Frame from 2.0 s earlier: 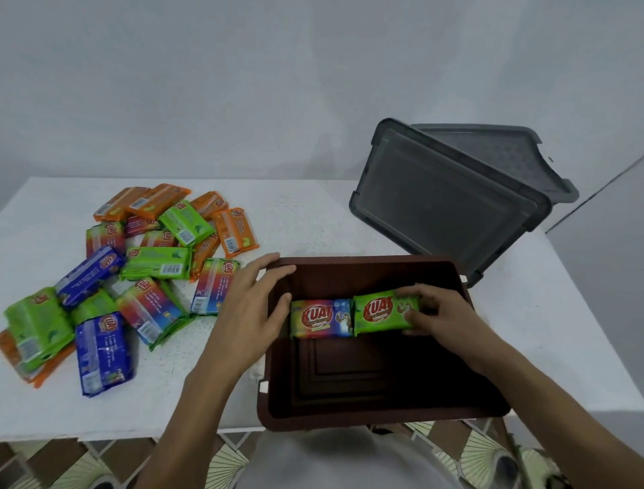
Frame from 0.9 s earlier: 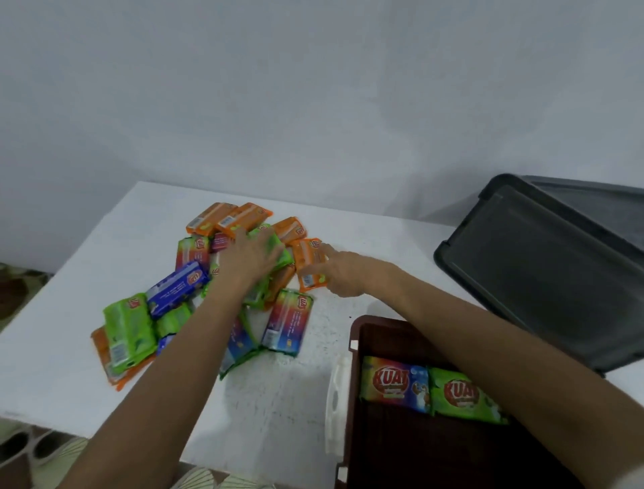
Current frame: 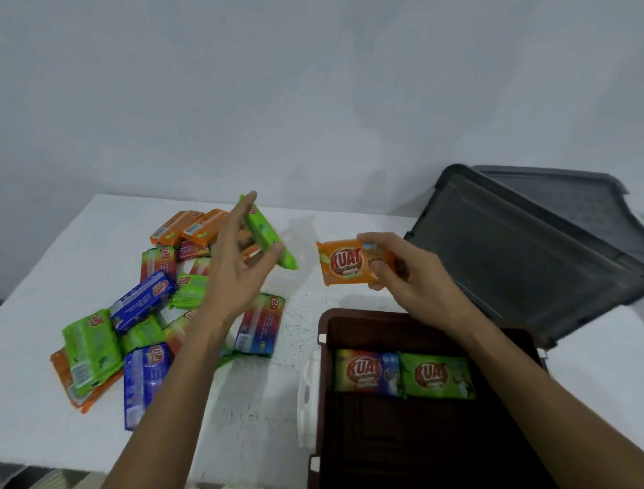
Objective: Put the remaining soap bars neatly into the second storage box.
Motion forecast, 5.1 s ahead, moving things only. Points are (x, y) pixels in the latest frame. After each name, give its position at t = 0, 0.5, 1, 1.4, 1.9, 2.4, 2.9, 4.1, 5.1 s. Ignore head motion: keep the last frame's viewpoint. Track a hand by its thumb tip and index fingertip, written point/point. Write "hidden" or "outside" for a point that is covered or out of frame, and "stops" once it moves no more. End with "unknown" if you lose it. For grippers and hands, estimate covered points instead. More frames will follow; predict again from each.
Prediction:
orange soap bar: (352, 262) (393, 363) (369, 370) (369, 373) (369, 373) (369, 373) (369, 373) (369, 373) hidden
green soap bar: (268, 234) (328, 319) (333, 335) (368, 342) (449, 376) (437, 380) (451, 389) stops
rainbow soap bar: (261, 324) (261, 324) (261, 324) (261, 324) (261, 324) (261, 324) (261, 324) (309, 291) (373, 369)
green soap bar: (190, 290) (190, 290) (190, 290) (190, 290) (190, 290) (190, 290) (190, 290) (219, 263) (338, 320)
left hand: (280, 244)/(255, 191) (336, 339)/(313, 286) (334, 354)/(312, 299) (371, 363)/(345, 294) (340, 350)/(345, 319) (342, 354)/(346, 324) (210, 314)/(215, 291) (216, 288)/(201, 236) (323, 346)/(319, 297)
right hand: (374, 262)/(360, 238) (416, 367)/(397, 334) (390, 374)/(376, 344) (392, 355)/(379, 320) (466, 378)/(450, 356) (449, 364)/(444, 351) (273, 325)/(248, 308) (332, 289)/(314, 252) (395, 372)/(383, 344)

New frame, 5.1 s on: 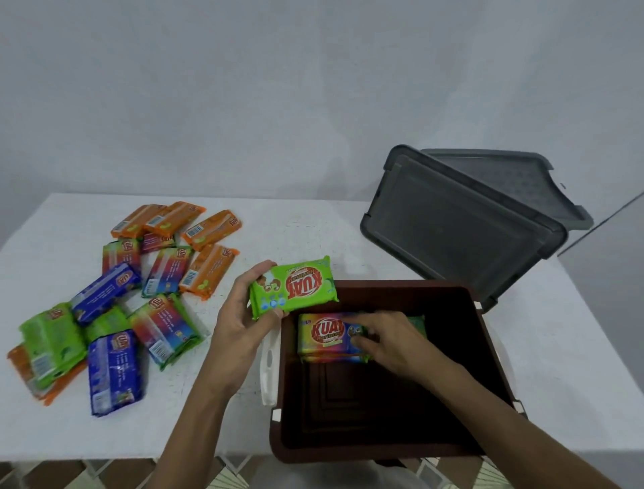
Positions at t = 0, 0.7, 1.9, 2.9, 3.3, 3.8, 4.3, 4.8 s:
green soap bar: (293, 286) (340, 323) (392, 334) (392, 340) stops
rainbow soap bar: (163, 327) (163, 327) (163, 327) (153, 323) (161, 302) (343, 313) (330, 333) (333, 332)
blue soap bar: (114, 372) (114, 372) (114, 372) (114, 364) (118, 345) (242, 303) (300, 303) (332, 308)
left hand: (281, 311)/(274, 266) (328, 293)/(332, 260) (290, 319)/(303, 308) (144, 355)/(107, 332) (144, 339)/(116, 300) (241, 320)/(225, 269) (290, 319)/(276, 283) (324, 331)/(307, 283)
right hand: (352, 335)/(342, 312) (353, 315)/(340, 268) (393, 323)/(392, 301) (182, 350)/(142, 352) (189, 304)/(153, 287) (368, 311)/(350, 284) (350, 336)/(341, 305) (365, 319)/(353, 289)

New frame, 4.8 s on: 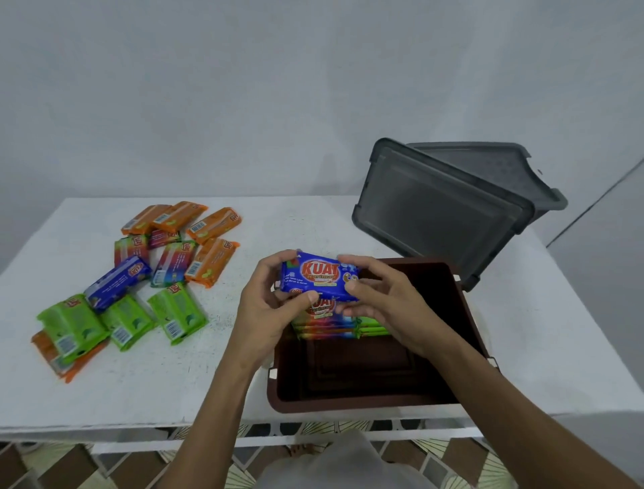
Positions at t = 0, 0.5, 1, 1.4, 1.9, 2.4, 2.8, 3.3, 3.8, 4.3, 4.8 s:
blue soap bar: (320, 276) (395, 301) (383, 301) (392, 305) stops
green soap bar: (177, 313) (177, 313) (177, 313) (177, 313) (167, 309) (170, 282) (216, 266) (329, 274) (325, 300) stops
green soap bar: (127, 322) (127, 322) (127, 322) (127, 322) (125, 311) (126, 313) (158, 294) (215, 263) (269, 276) (302, 272) (400, 287)
left hand: (313, 295)/(298, 256) (310, 305)/(308, 281) (294, 301)/(297, 285) (180, 316)/(180, 301) (143, 315)/(135, 292) (144, 327)/(137, 316) (148, 310)/(126, 275) (234, 291)/(182, 239) (283, 302)/(242, 259) (318, 303)/(276, 254) (300, 291)/(300, 261)
right hand: (349, 284)/(339, 262) (415, 300)/(406, 285) (399, 305)/(402, 283) (256, 304)/(243, 280) (197, 333)/(156, 334) (182, 287)/(166, 276) (228, 263)/(209, 242) (345, 273)/(331, 249) (340, 299)/(336, 275) (346, 272)/(333, 242) (423, 286)/(412, 264)

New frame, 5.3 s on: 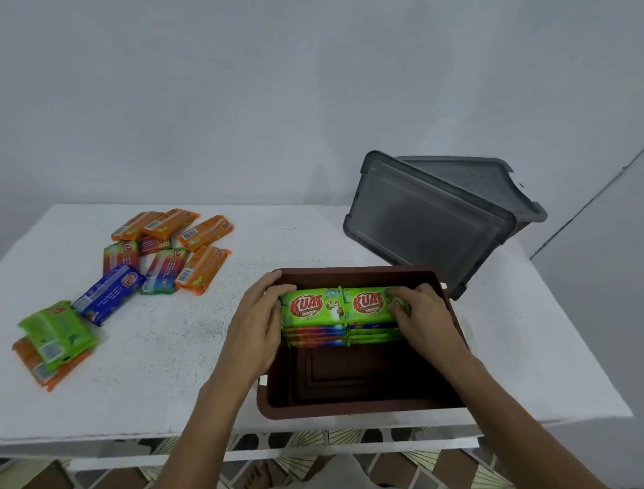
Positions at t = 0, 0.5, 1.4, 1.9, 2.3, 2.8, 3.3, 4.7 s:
orange soap bar: (204, 232) (204, 232) (206, 233) (252, 202) (316, 239) (333, 343) (318, 364) (317, 365)
orange soap bar: (202, 269) (202, 269) (210, 261) (199, 251) (230, 245) (264, 283) (268, 283) (378, 360)
left hand: (277, 303)/(293, 288) (224, 292)/(229, 278) (216, 274)/(194, 253) (219, 257)/(176, 217) (241, 262)/(210, 220) (273, 296)/(246, 259) (279, 296)/(249, 258) (295, 325)/(293, 305)
right hand: (393, 301)/(388, 286) (297, 258)/(289, 241) (213, 243)/(198, 221) (254, 221)/(256, 187) (323, 264)/(327, 217) (344, 358)/(335, 325) (339, 376)/(320, 350) (396, 361)/(386, 346)

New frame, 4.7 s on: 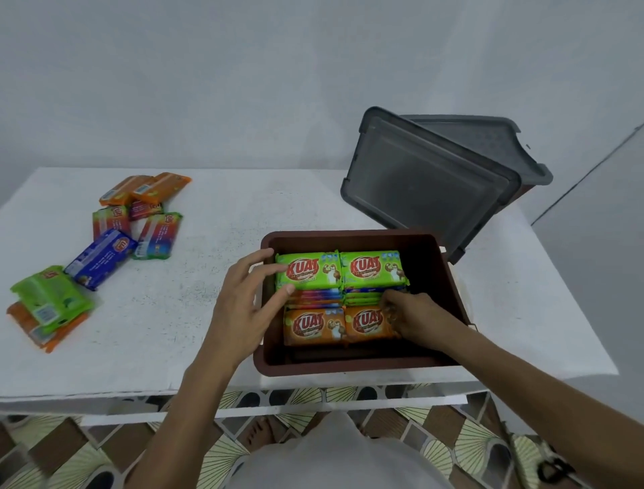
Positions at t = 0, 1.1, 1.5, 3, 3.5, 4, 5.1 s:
orange soap bar: (374, 323) hidden hidden hidden (357, 326) (357, 326) hidden
rainbow soap bar: (158, 235) (158, 235) (154, 236) (313, 322) stops
blue soap bar: (101, 258) (111, 248) (113, 248) (272, 244) (271, 250) (340, 278) (372, 319)
left hand: (290, 286)/(288, 268) (122, 271)/(99, 246) (122, 262)/(94, 232) (276, 260)/(246, 232) (275, 265)/(246, 236) (302, 282)/(295, 252) (283, 293)/(290, 278)
right hand: (392, 323)/(382, 309) (157, 242)/(144, 222) (154, 261)/(142, 238) (329, 314)/(313, 305) (342, 300)/(331, 294) (375, 281)/(363, 260) (389, 319)/(382, 304)

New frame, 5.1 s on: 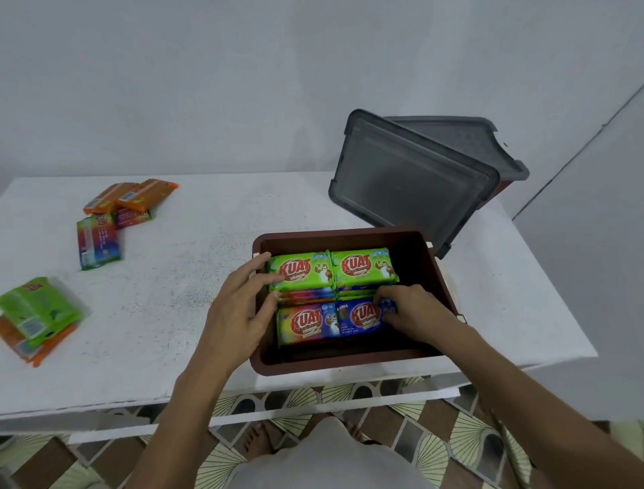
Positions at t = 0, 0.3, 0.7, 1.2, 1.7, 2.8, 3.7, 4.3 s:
rainbow soap bar: (98, 241) (98, 241) (98, 241) (95, 239) (121, 238) (313, 311) (305, 316) (305, 316)
green soap bar: (38, 310) (38, 310) (38, 310) (58, 305) (66, 281) (265, 249) (293, 257) (379, 299)
left hand: (276, 294)/(282, 278) (264, 291)/(270, 279) (91, 294)/(89, 285) (63, 285)/(20, 283) (81, 277)/(41, 257) (258, 264)/(245, 230) (282, 272)/(270, 239) (283, 280)/(285, 260)
right hand: (381, 314)/(373, 301) (346, 265)/(338, 258) (165, 232)/(155, 218) (99, 263)/(74, 254) (123, 233)/(104, 223) (330, 310)/(318, 287) (324, 255)/(320, 231) (401, 290)/(386, 271)

